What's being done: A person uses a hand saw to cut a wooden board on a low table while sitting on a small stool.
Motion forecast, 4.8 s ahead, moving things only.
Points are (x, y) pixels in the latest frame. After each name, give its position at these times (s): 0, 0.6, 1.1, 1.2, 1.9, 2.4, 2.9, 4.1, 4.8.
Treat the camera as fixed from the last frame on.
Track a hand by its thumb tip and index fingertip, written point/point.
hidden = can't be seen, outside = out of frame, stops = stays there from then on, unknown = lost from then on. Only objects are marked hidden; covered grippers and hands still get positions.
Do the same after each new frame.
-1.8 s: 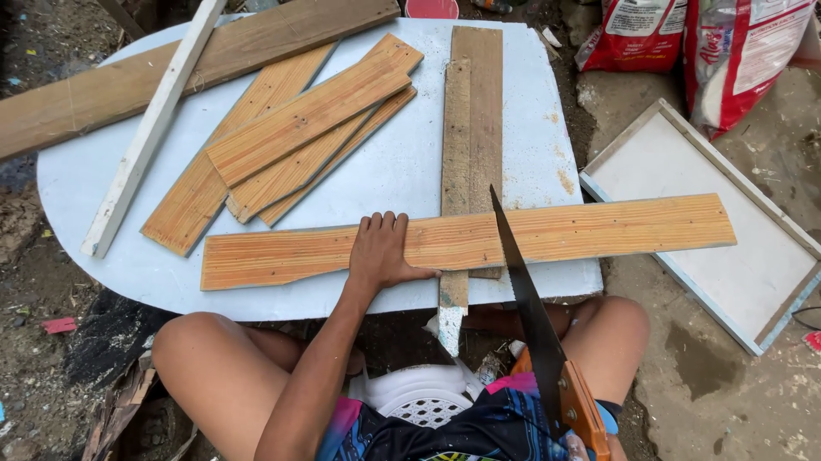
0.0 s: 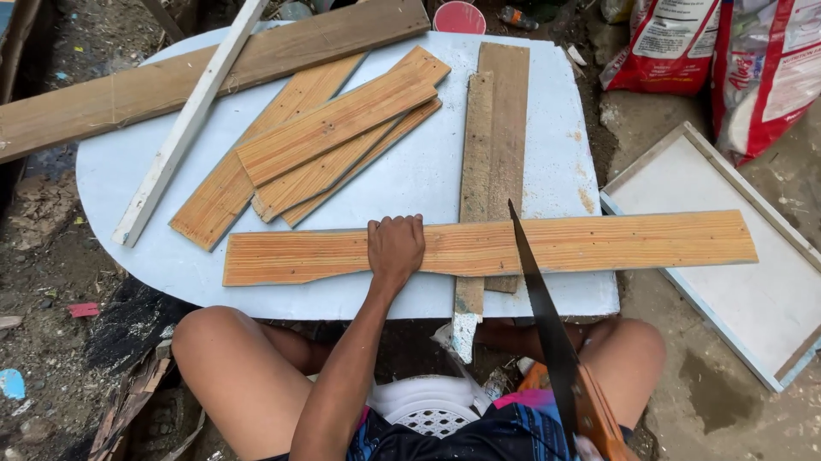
hand saw with orange handle: (559, 346) (509, 231) (545, 293) (552, 306) (557, 330) (532, 245) (549, 321) (539, 302) (560, 312)
left hand: (417, 216)/(413, 242) (417, 215)/(414, 241) (418, 218)/(413, 244) (419, 217)/(415, 241) (414, 215)/(414, 245) (418, 214)/(414, 241) (416, 215)/(414, 244) (461, 247)/(437, 216) (496, 273)/(458, 212)
right hand: (590, 426)/(580, 435) (508, 325)/(514, 325) unknown

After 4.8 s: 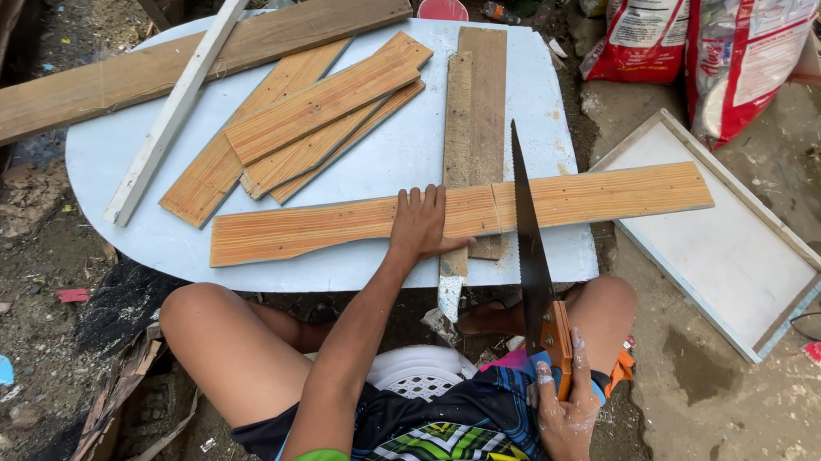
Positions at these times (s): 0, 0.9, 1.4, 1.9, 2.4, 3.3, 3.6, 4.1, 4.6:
hand saw with orange handle: (535, 271) (528, 284) (557, 337) (542, 318) (530, 320) (513, 226) (496, 171) (499, 198) (506, 206)
right hand: (541, 372)/(541, 360) (546, 383)/(574, 343) (591, 434)/(610, 389) (580, 410)/(591, 371) (549, 422)/(564, 380) (536, 300)/(548, 261) (522, 239)/(526, 193) (518, 278)/(524, 234) (531, 282)/(544, 242)

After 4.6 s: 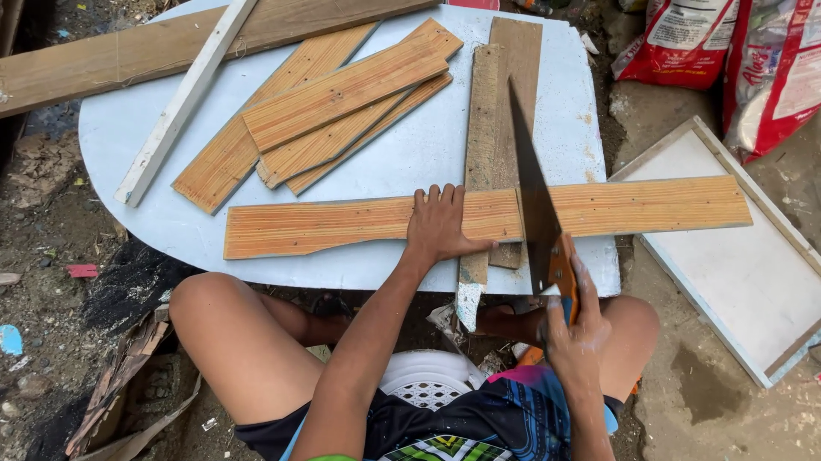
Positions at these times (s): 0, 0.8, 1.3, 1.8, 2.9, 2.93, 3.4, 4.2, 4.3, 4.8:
hand saw with orange handle: (539, 215) (528, 132) (528, 143) (532, 226) (533, 194) (534, 196) (546, 287) (537, 254) (544, 280) (534, 195)
right hand: (559, 298)/(577, 257) (539, 205)/(554, 162) (540, 223)/(553, 177) (544, 316)/(557, 276) (547, 275)/(563, 229) (546, 278)/(564, 234) (567, 376)/(581, 335) (547, 344)/(564, 306) (563, 377)/(572, 331) (543, 285)/(558, 253)

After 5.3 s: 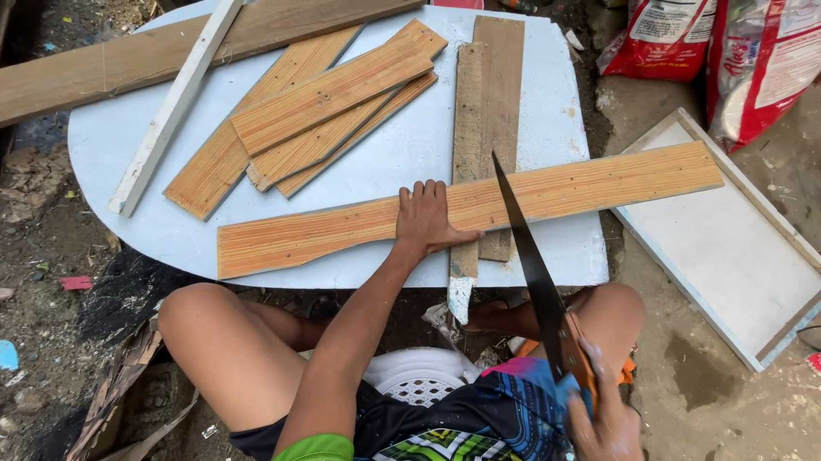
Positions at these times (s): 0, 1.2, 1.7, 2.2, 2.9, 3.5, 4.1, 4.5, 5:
hand saw with orange handle: (544, 292) (525, 253) (507, 178) (530, 273) (517, 188) (519, 219) (512, 198) (545, 223) (534, 232)
left hand: (484, 235)/(439, 196) (481, 240)/(443, 195) (479, 238)/(442, 195) (483, 237)/(442, 194) (484, 237)/(442, 196) (478, 233)/(442, 193) (476, 235)/(441, 187) (499, 208)/(459, 189) (496, 220)/(457, 202)
right hand: (573, 386)/(576, 343) (544, 335)/(553, 293) (527, 250)/(528, 203) (545, 368)/(556, 332) (522, 277)/(536, 248) (540, 303)/(546, 260) (523, 286)/(531, 251) (555, 320)/(574, 279) (539, 325)/(560, 285)

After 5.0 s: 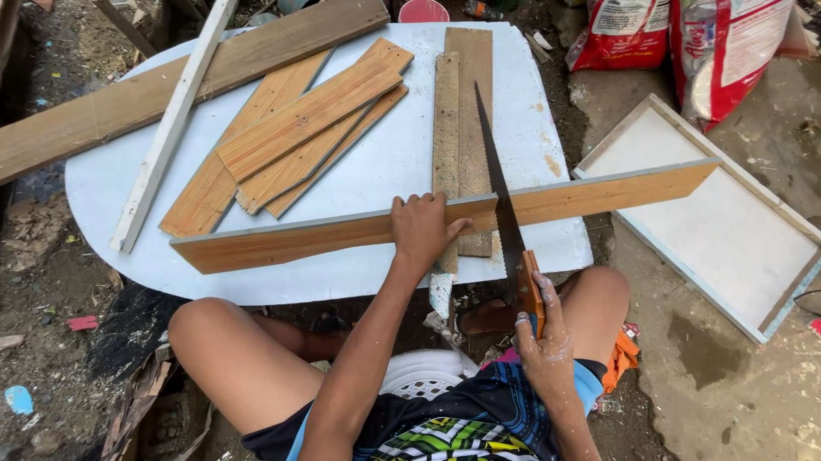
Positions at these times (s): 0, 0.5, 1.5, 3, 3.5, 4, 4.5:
hand saw with orange handle: (509, 228) (526, 263) (523, 231) (494, 230) (496, 261) (517, 299) (527, 322)
long orange pine board with a notched edge: (464, 214) (455, 219) (455, 227) (450, 223) (450, 223) (444, 213) (449, 223)
left hand: (476, 221)/(438, 208) (475, 225)/(456, 215) (469, 225)/(465, 228) (468, 214)/(430, 200) (432, 192)/(432, 216) (433, 190)/(436, 212) (460, 187)/(444, 177)
right hand: (524, 316)/(539, 275) (546, 362)/(563, 321) (530, 320)/(552, 281) (518, 300)/(521, 253) (517, 349)/(522, 321) (540, 402)/(538, 350) (554, 422)/(563, 371)

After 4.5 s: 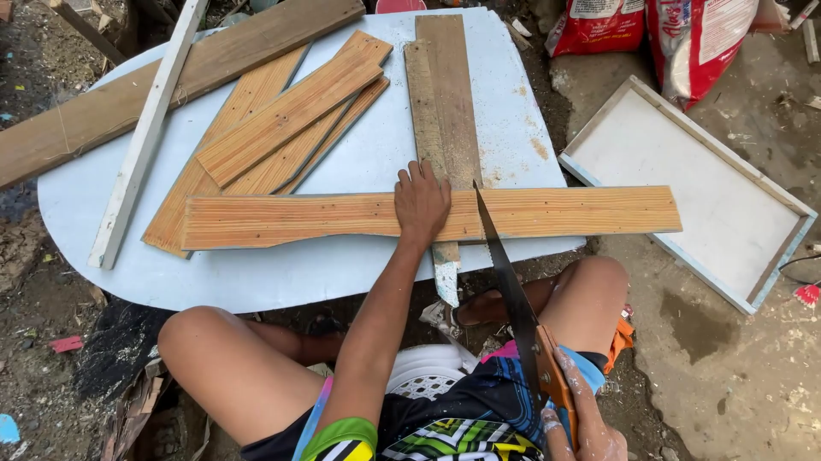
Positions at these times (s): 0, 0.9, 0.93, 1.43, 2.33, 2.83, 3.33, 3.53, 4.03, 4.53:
hand saw with orange handle: (520, 310) (530, 325) (526, 318) (528, 316) (484, 207) (482, 205) (514, 291) (505, 267) (484, 199) (484, 198)
long orange pine board with a notched edge: (436, 215) (443, 216) (443, 214) (453, 216) (453, 219) (455, 219) (452, 219) (453, 220) (450, 218) (442, 221)
left hand: (445, 178)/(428, 170) (445, 187)/(422, 171) (445, 188)/(421, 171) (473, 235)/(431, 185) (472, 254)/(438, 191) (466, 252)/(439, 190) (470, 248)/(427, 181) (470, 248)/(433, 182) (468, 249)/(429, 188) (405, 259)/(401, 204)
right hand: (552, 407)/(559, 356) (566, 429)/(581, 386) (564, 419)/(572, 375) (567, 414)/(589, 363) (502, 290)/(512, 265) (503, 287)/(509, 259) (543, 377)/(552, 344) (527, 329)/(538, 299) (501, 284)/(509, 259) (504, 280)/(508, 255)

